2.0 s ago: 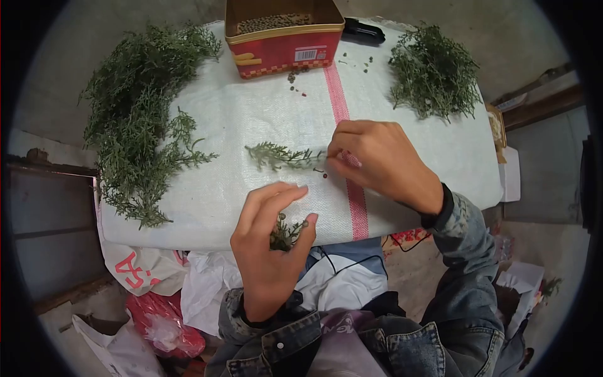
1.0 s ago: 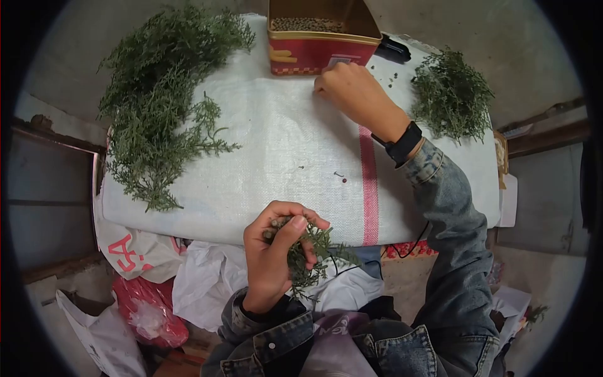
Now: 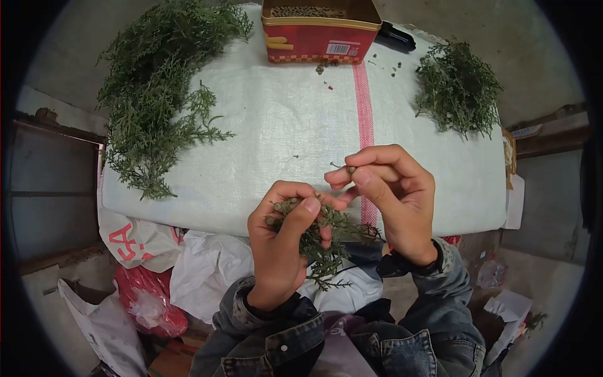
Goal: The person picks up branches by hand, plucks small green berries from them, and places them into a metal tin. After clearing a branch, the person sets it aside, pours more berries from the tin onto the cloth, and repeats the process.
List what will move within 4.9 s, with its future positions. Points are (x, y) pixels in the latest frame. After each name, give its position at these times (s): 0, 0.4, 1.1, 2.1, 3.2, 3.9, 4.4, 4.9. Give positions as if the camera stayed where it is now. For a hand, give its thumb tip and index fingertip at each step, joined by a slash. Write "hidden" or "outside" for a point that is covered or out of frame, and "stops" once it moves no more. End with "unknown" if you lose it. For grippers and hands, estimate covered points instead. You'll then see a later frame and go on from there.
small bunch of cypress sprigs: (320, 236) (333, 223) (327, 220) (319, 209) (327, 219) (325, 222) (345, 216) (457, 79)
small green berry: (351, 170) (361, 178) (342, 186) (341, 182) (340, 194) (334, 197) hidden hidden
left hand: (309, 199)/(314, 196) (330, 190)/(330, 184) (334, 191)/(333, 187) (336, 191)/(332, 182) (331, 193)/(332, 195) (327, 195)/(327, 195) (340, 194)/(342, 174) (316, 209)/(326, 208)
right hand: (361, 177)/(349, 162) (371, 179)/(361, 164) (354, 190)/(349, 178) (354, 188)/(352, 175) (345, 198)/(343, 186) (342, 202)/(341, 188) (343, 248)/(334, 163) (463, 79)/(468, 40)

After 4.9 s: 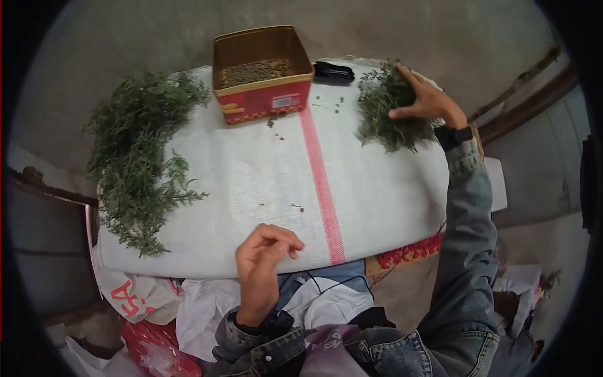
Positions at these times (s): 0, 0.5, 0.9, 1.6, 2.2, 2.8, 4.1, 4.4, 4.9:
red and gold metal tin: (262, 75) (262, 75) (262, 76) (262, 66) (295, 53) (287, 77) (285, 89) (293, 80) (310, 53)
heap of small green berries: (254, 72) (254, 72) (257, 75) (251, 78) (296, 68) (290, 89) (284, 121) (286, 117) (279, 139)
left hand: (276, 245)/(284, 244) (276, 239)/(284, 237) (261, 221)/(266, 196) (238, 147)/(221, 115) (261, 128)/(266, 109) (251, 131)/(268, 111) (261, 139)/(270, 116) (257, 135)/(266, 107) (238, 127)/(244, 102)
right hand: (399, 97)/(399, 58) (301, 61)/(315, 57) (306, 75)/(301, 80) (324, 72)/(319, 39) (356, 80)/(368, 25) (328, 109)/(341, 32) (313, 124)/(317, 48) (350, 123)/(376, 49) (365, 61)/(359, 51)

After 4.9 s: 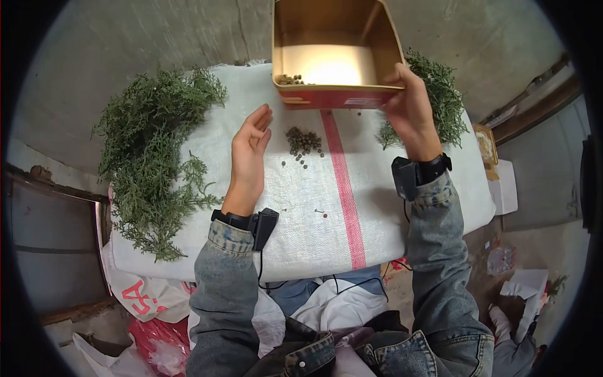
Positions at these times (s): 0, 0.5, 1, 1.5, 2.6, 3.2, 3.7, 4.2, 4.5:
red and gold metal tin: (336, 55) (283, 64) (293, 71) (284, 72) (290, 83) stops
green cypress branch: hidden hidden hidden hidden (131, 64) (306, 199) (325, 212) (325, 218) (326, 221)
green cypress sprigs: hidden hidden hidden hidden hidden hidden hidden (361, 231) (371, 193)
left hand: (262, 131)/(266, 104) (256, 131)/(258, 107) (267, 131)/(266, 113) (271, 127)/(246, 104) (240, 121)/(244, 109) (226, 117)/(241, 108) (324, 210)/(322, 170) (312, 230)/(323, 202) (314, 232)/(323, 210)
right hand: (394, 67)/(386, 55) (333, 66)/(329, 70) (337, 70)/(327, 61) (331, 57)/(328, 51) (146, 40)/(143, 33) (305, 175)/(292, 156) (343, 203)/(336, 170) (359, 224)/(366, 214) (384, 203)/(377, 192)

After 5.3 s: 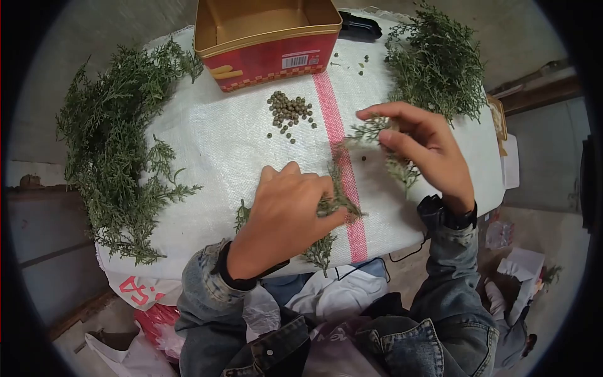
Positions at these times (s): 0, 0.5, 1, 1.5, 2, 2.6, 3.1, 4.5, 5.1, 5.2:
green cypress sprigs: (388, 151) (339, 173) (248, 166) (275, 173) (290, 156) (296, 163) (299, 165) (307, 173) stops
small green berry: hidden hidden hidden (320, 133) (326, 140) (324, 146) (326, 146) (319, 137) (317, 141) (316, 142)
left hand: (334, 213)/(324, 201) (299, 139)/(305, 126) (242, 114)/(258, 113) (279, 134)/(281, 128) (301, 146)/(298, 137) (307, 148)/(306, 143) (311, 148)/(310, 143) (305, 137)/(309, 136) stops
right hand: (388, 139)/(370, 120) (338, 167)/(321, 109) (323, 125)/(329, 117) (333, 133)/(328, 129) (336, 144)/(327, 128) (334, 147)/(320, 134) (335, 146)/(326, 138) (330, 142)/(321, 127) (328, 147)/(316, 134) (327, 148)/(315, 135)

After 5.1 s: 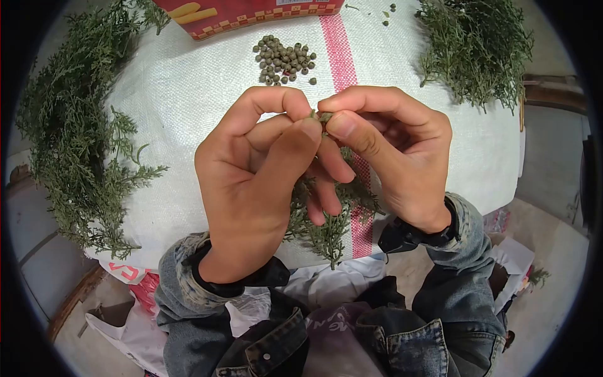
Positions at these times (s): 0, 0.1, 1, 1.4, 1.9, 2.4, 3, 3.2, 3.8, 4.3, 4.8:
green cypress branch: (330, 221) (330, 221) (296, 165) (292, 155) stops
green cypress sprigs: (306, 170) (303, 171) (195, 175) (194, 173) (145, 318) (291, 366) (286, 368) (278, 350) (300, 336) (310, 328) (240, 373)
left hand: (303, 112)/(313, 110) (299, 108)/(309, 110) (57, 132)/(82, 179) (78, 118)/(94, 169) (76, 285)/(87, 303) (349, 354)/(346, 320) (267, 361)/(286, 341) (250, 327)/(274, 317) (267, 305)/(281, 298) (279, 295)/(287, 282) (198, 365)/(208, 346)
right hand: (344, 128)/(325, 104) (343, 131)/(323, 106) (360, 151)/(379, 150) (366, 181)/(353, 153) (365, 247)/(347, 221) (324, 349)/(326, 277) (359, 88)/(350, 70) (331, 92)/(329, 82) (363, 308)/(350, 314) (351, 269)/(347, 277) (322, 335)/(314, 338)

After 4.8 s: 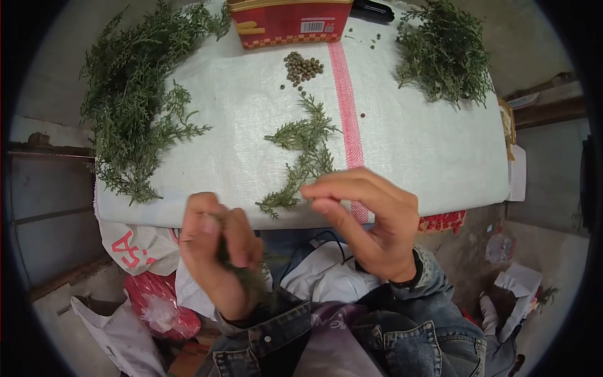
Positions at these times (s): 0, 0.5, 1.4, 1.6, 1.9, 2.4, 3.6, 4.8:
green cypress sprigs: (236, 259) (289, 246) (287, 235) (286, 234) (287, 234) (295, 234) (295, 233) (289, 224)
small green berry: (310, 200) (309, 219) (308, 203) (307, 204) (308, 203) (316, 204) (313, 200) (309, 193)
left hand: (202, 224)/(217, 220) (297, 218)/(286, 212) (298, 206)/(287, 200) (298, 203)/(287, 198) (297, 203)/(286, 199) (302, 204)/(292, 200) (302, 202)/(295, 194) (298, 193)/(295, 191)
right hand: (320, 215)/(314, 199) (319, 222)/(313, 204) (319, 207)/(315, 191) (318, 207)/(313, 191) (318, 208)/(312, 191) (326, 209)/(322, 194) (321, 203)/(319, 190) (318, 201)/(316, 187)

